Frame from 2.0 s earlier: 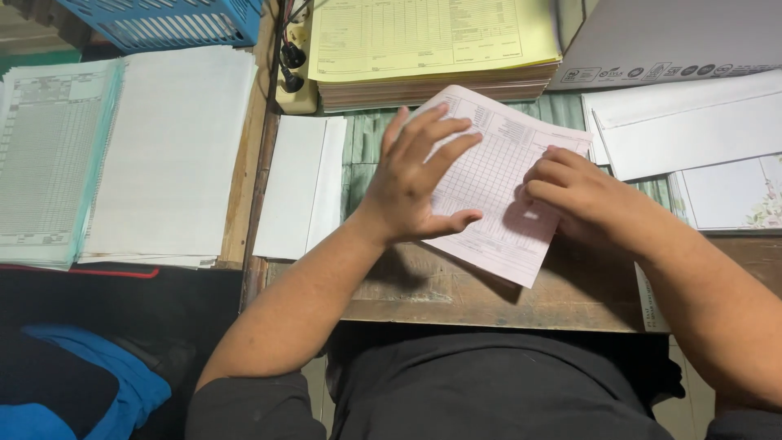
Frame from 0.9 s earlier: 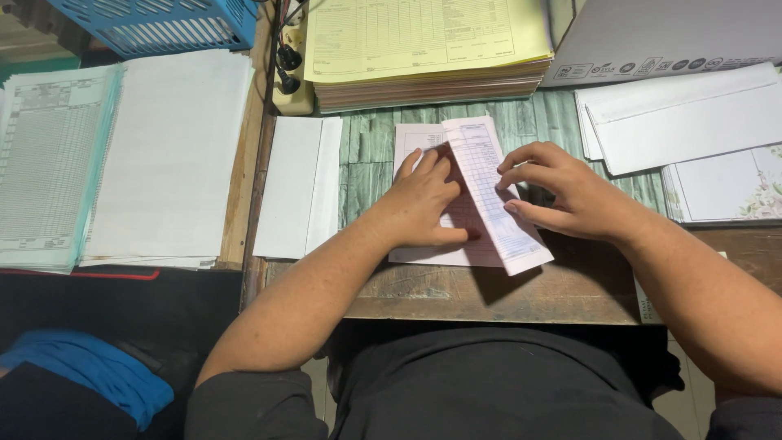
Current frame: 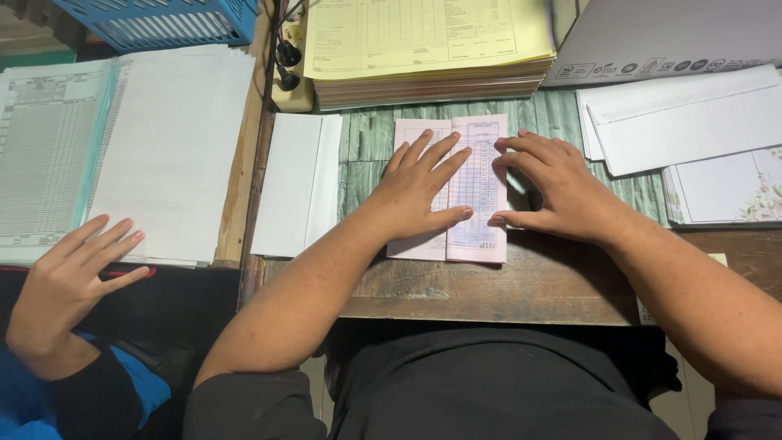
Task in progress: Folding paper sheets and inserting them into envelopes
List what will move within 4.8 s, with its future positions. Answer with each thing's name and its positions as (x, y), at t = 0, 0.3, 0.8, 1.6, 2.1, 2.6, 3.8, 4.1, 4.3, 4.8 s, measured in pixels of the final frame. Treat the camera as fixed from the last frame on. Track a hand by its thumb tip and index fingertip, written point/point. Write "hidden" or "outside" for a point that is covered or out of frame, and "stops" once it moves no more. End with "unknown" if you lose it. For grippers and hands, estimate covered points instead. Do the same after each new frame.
left hand: (471, 214)/(469, 150) (469, 215)/(463, 152) (471, 215)/(465, 152) (475, 229)/(467, 153) (476, 252)/(465, 152) (477, 259)/(464, 152) (475, 274)/(466, 159) stops
right hand: (490, 223)/(494, 163) (490, 223)/(495, 155) (495, 224)/(499, 157) (494, 228)/(492, 153) (488, 244)/(478, 169) (488, 263)/(477, 167) (488, 267)/(473, 174) (484, 252)/(479, 162) (478, 212)/(486, 137) (535, 361)/(494, 270)

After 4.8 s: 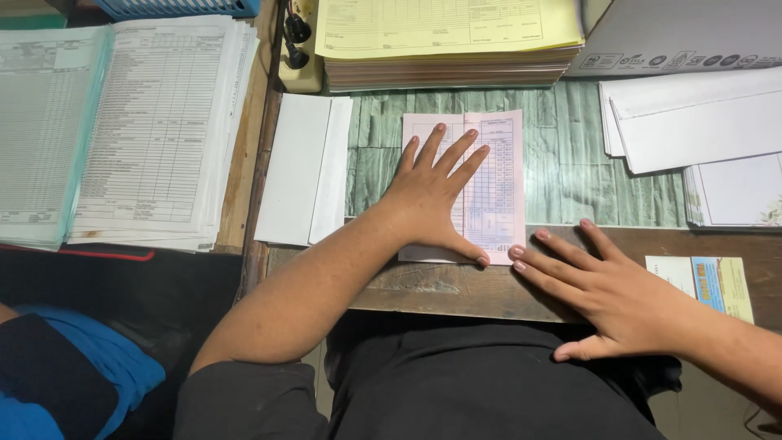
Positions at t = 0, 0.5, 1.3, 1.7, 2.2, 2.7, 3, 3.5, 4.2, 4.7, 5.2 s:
pink printed paper form: (463, 187) (467, 187) (469, 179) (468, 181) (477, 158) (526, 169) (486, 178) (497, 179) (506, 174) (507, 177) (505, 182)
left hand: (486, 269)/(486, 146) (491, 269)/(485, 147) (493, 261)/(487, 132) (497, 249)/(494, 137) (501, 231)/(489, 106) (413, 104)/(431, 106) (461, 141)/(419, 90) (468, 142)/(458, 137) (492, 192)/(488, 172) (497, 203)/(505, 173) (500, 204)/(511, 172)
right hand: (551, 360)/(514, 266) (500, 176)/(511, 105) (524, 161)/(555, 83) (530, 152)/(560, 80) (522, 174)/(521, 119) (540, 168)/(546, 156) (538, 172)/(521, 171) (509, 190)/(511, 159) (536, 212)/(519, 158) (547, 216)/(528, 136) (541, 219)/(521, 139)

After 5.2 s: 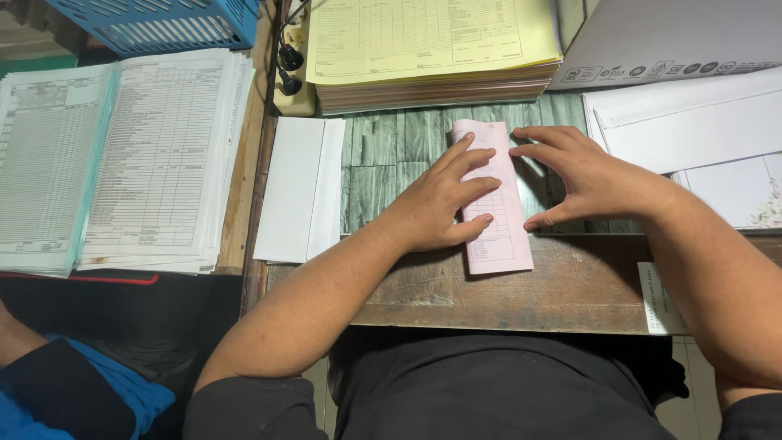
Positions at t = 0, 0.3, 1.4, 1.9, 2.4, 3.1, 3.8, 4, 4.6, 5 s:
pink printed paper form: (491, 197) (493, 198) (481, 201) (481, 204) (475, 207) (475, 219) (489, 218) (494, 208) (512, 187) (520, 194)
left hand: (488, 218)/(497, 187) (489, 221)/(502, 185) (496, 225)/(503, 179) (494, 228)/(503, 178) (495, 229)/(505, 175) (478, 259)/(465, 164) (493, 262)/(495, 225) (503, 214)/(499, 182) (499, 222)/(501, 192) (498, 227)/(500, 194)
right hand: (529, 231)/(507, 154) (529, 232)/(507, 155) (533, 233)/(508, 152) (533, 235)/(509, 150) (508, 250)/(488, 144) (509, 251)/(493, 145) (506, 245)/(492, 147) (534, 194)/(532, 149) (650, 191)/(630, 145) (643, 151)/(638, 142)

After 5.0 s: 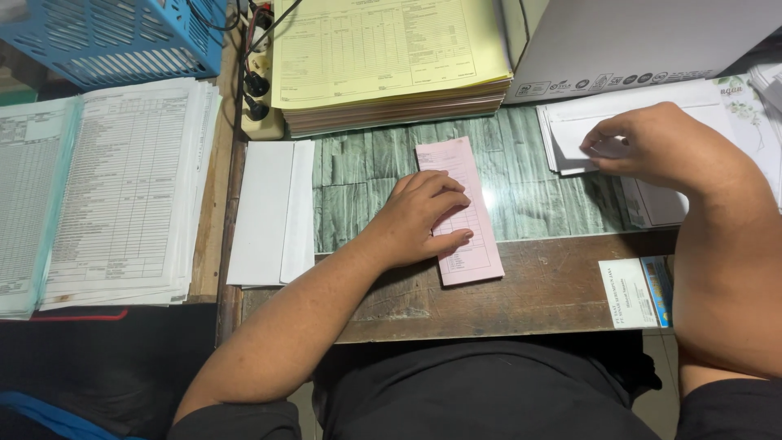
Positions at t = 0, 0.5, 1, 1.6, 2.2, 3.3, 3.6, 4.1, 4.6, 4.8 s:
pink printed paper form: (459, 210) (460, 210) (458, 211) (475, 225) stops
white envelope with patterned flap: (640, 125) (633, 115) (615, 119) (466, 211) (479, 209) (468, 158) (468, 167) (460, 155) (472, 155) (472, 157)
left hand: (467, 238)/(466, 206) (466, 238)/(466, 207) (465, 238)/(466, 207) (487, 234)/(476, 189) (496, 251)/(474, 198) (448, 178)/(451, 167) (452, 181)/(456, 177) (432, 175)/(424, 151) (468, 193)/(413, 113) (473, 205)/(422, 113)
right hand: (595, 159)/(590, 150) (605, 137)/(605, 121) (584, 147)/(598, 133) (487, 224)/(470, 206) (484, 211)/(474, 152) (502, 174)/(490, 142) (470, 195)/(475, 145) (484, 176)/(482, 143) (472, 192)/(468, 183) (473, 194)/(462, 189)

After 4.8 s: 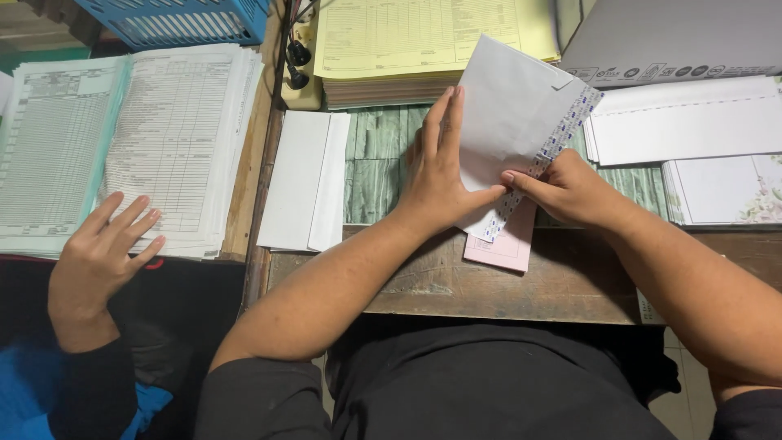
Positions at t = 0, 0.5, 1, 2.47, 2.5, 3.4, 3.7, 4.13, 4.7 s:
pink printed paper form: (508, 199) (508, 199) (508, 199) (518, 212) (519, 215) (622, 151) (629, 141) (568, 131) (546, 133)
white envelope with patterned flap: (511, 137) (510, 143) (493, 149) (472, 146) (472, 146) (464, 134) stops
left hand: (505, 188)/(464, 89) (493, 183)/(464, 88) (471, 170)/(439, 81) (449, 174)/(447, 89) (449, 173)/(447, 88) (465, 152)/(410, 89) (464, 150)/(407, 91) (470, 152)/(404, 89) (473, 155)/(407, 87)
right hand: (506, 177)/(495, 172) (508, 176)/(494, 165) (514, 193)/(512, 181) (530, 215)/(499, 194) (532, 217)/(498, 193) (663, 140)/(535, 108) (670, 161)/(549, 94) (574, 123)/(543, 109) (540, 145)/(534, 125)

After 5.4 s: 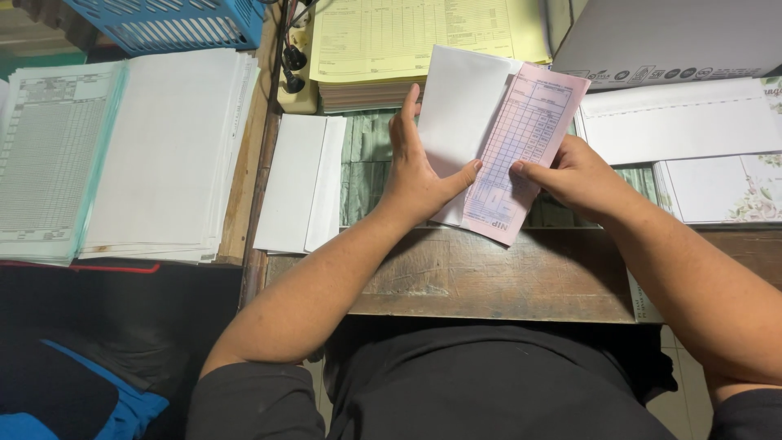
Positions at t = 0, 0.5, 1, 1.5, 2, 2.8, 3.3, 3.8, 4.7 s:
pink printed paper form: (523, 154) (525, 155) (525, 154) (523, 153) (535, 160) (532, 157) (515, 168) (498, 153) hidden
white envelope with patterned flap: (468, 137) (470, 138) (470, 135) (470, 132) (481, 140) (484, 135) (480, 160) (476, 149) (481, 147)
left hand: (478, 166)/(412, 88) (478, 168)/(413, 88) (481, 169)/(407, 83) (482, 173)/(411, 85) (493, 182)/(426, 93) (493, 185)/(431, 91) (464, 154)/(467, 142) (449, 141)/(456, 132) (467, 158)/(453, 137)
right hand: (513, 167)/(505, 150) (513, 167)/(509, 155) (513, 167)/(512, 158) (511, 168)/(512, 162) (555, 123)/(549, 112) (538, 124)/(545, 118) (519, 155)/(528, 112) (518, 165)/(512, 149) (551, 138)/(555, 102)

